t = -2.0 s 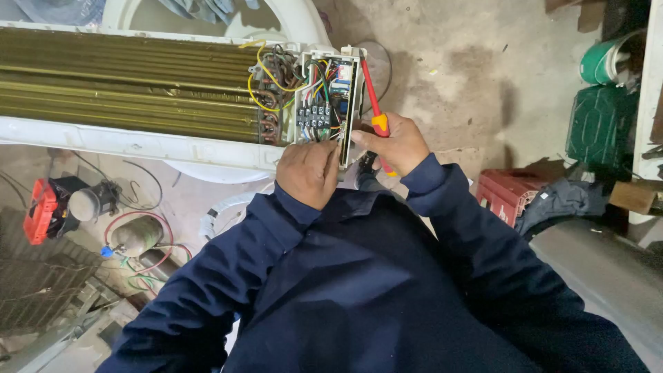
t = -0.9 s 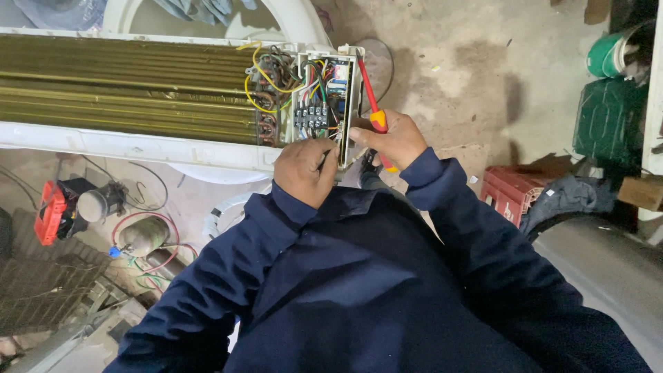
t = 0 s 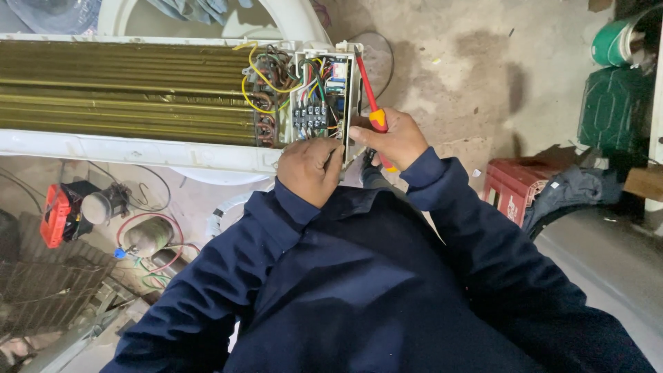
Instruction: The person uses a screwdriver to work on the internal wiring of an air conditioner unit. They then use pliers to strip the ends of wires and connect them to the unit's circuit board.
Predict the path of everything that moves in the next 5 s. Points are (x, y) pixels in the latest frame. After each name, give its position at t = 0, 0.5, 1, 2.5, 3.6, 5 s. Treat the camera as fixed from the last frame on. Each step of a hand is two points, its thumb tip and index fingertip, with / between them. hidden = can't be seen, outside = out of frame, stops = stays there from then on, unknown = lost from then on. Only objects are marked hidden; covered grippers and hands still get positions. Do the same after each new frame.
red and yellow screwdriver: (376, 114) (382, 117) (391, 123) (379, 123) (379, 100) (380, 99)
short white cable with connectors: (351, 162) (346, 166) (304, 196) (355, 171) stops
left hand: (340, 151)/(338, 148) (315, 159)/(320, 155) (274, 193)/(288, 198) (340, 153)/(338, 154) (344, 154)/(339, 154) (339, 161)/(339, 155)
right hand: (354, 133)/(359, 128) (359, 133)/(362, 129) (370, 137)/(375, 136) (356, 139)/(359, 134) (359, 102)/(360, 101) (360, 101)/(362, 107)

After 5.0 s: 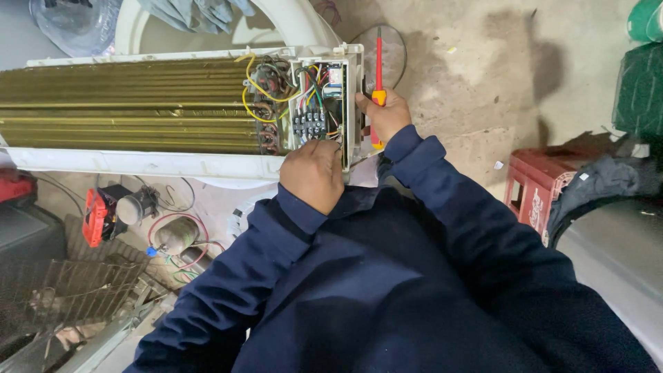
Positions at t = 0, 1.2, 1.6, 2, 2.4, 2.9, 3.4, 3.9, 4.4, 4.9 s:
red and yellow screwdriver: (379, 91) (382, 93) (382, 94) (383, 94) (385, 94) (385, 90) (373, 132) (352, 143) (357, 155) (279, 182)
short white cable with connectors: (355, 163) hidden hidden hidden hidden (361, 162) (348, 147) (336, 132) (332, 150) (290, 203)
left hand: (337, 155)/(337, 149) (338, 152)/(331, 151) (339, 155)/(334, 154) (334, 153)/(334, 149) (343, 155)/(337, 148) (345, 152)/(337, 146) (342, 146)/(328, 140) (327, 152)/(323, 145) (317, 156)/(309, 137) (272, 168)/(286, 178)
right hand: (359, 95)/(361, 101) (362, 94)/(362, 99) (362, 97)/(364, 101) (364, 97)/(364, 102) (364, 94)/(367, 100) (365, 91)/(366, 97) (350, 152)/(358, 141) (339, 145)/(350, 134) (337, 153)/(347, 143) (290, 204)/(290, 185)

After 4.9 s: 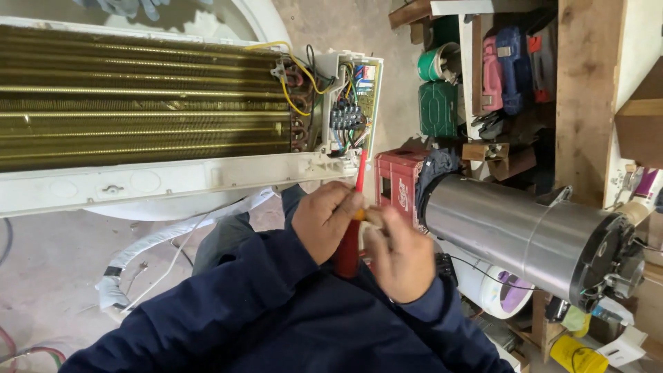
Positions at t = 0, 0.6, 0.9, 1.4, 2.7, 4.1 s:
red and yellow screwdriver: (356, 210) (363, 197) (328, 189) (333, 188) (340, 178) (328, 174)
short white cable with connectors: (364, 230) (377, 193) (363, 176) (354, 157) (361, 165) (363, 163)
left hand: (360, 197)/(360, 205) (366, 198)/(369, 180) (340, 189)/(332, 179) (337, 186)/(331, 182) (341, 182)/(344, 130) (341, 176)/(369, 149)
right hand: (371, 231)/(372, 211) (365, 191)/(386, 174) (385, 162)/(419, 136) (372, 142)/(357, 116) (369, 144)/(348, 107) (371, 153)/(367, 102)

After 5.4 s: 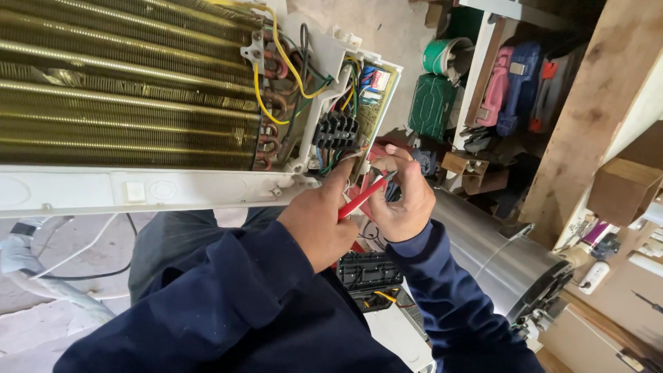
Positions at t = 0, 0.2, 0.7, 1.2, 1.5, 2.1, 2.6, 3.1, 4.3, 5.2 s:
red and yellow screwdriver: (334, 220) (342, 223) (329, 205) (305, 252) (298, 247) (329, 229) (327, 244) (335, 303) (351, 283) (349, 279)
short white cable with connectors: (367, 192) (373, 190) (364, 189) (349, 205) (340, 213) (353, 212) (362, 223) (372, 272) hidden hidden
left hand: (349, 220)/(346, 154) (352, 224)/(345, 160) (345, 210)/(361, 165) (320, 245)/(332, 210) (313, 240)/(330, 200) (341, 233)/(335, 171) (358, 243)/(344, 181) (368, 296)/(361, 249) (363, 270)/(354, 257) (359, 268)/(357, 257)
right hand: (376, 177)/(412, 157) (374, 177)/(393, 157) (378, 170)/(402, 149) (369, 185)/(386, 176) (370, 191)/(362, 176) (365, 191)/(373, 178) (375, 205)/(392, 194) (387, 251)/(398, 237) (431, 211)/(429, 203) (395, 194)/(386, 159)

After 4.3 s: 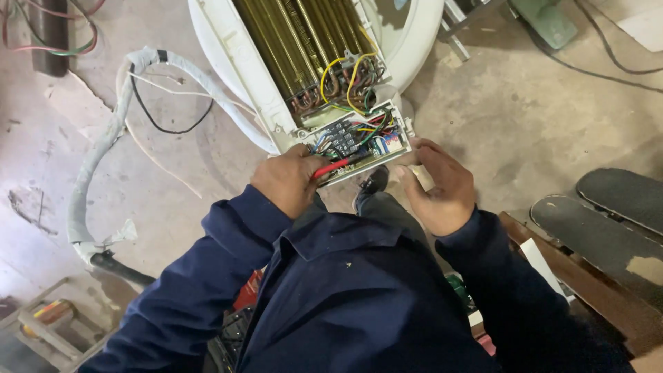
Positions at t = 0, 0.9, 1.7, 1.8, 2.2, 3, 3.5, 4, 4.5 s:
right hand: (402, 171)/(406, 160) (392, 152)/(409, 116) (419, 113)/(413, 122) (418, 110)/(411, 119) (421, 106)/(400, 113) (427, 107)/(398, 104) (426, 106)/(397, 103) (428, 108)/(399, 103) (426, 112)/(402, 105)

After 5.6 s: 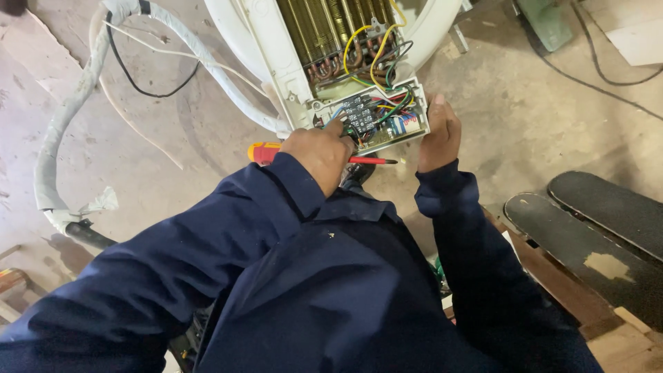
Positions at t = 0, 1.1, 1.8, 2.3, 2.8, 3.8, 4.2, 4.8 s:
red and yellow screwdriver: (321, 157) (237, 181) (241, 205) (261, 220) (295, 223) (391, 206) (396, 202) (405, 195)
short white cable with connectors: hidden (280, 166) (296, 206) (327, 202) (344, 208) (379, 190) (384, 182) (390, 177)
left hand: (342, 155)/(341, 154) (267, 176)/(272, 160) (282, 205)/(295, 203) (302, 218)/(306, 211) (332, 216)/(336, 209) (313, 164)/(309, 135) (321, 150)/(311, 132) (323, 150)/(313, 132)
right hand: (443, 98)/(411, 91) (446, 112)/(453, 96) (300, 223)/(289, 200) (332, 211)/(330, 205) (339, 218)/(336, 214) (369, 236)/(372, 227) (378, 232)/(380, 214) (393, 226)/(393, 217)

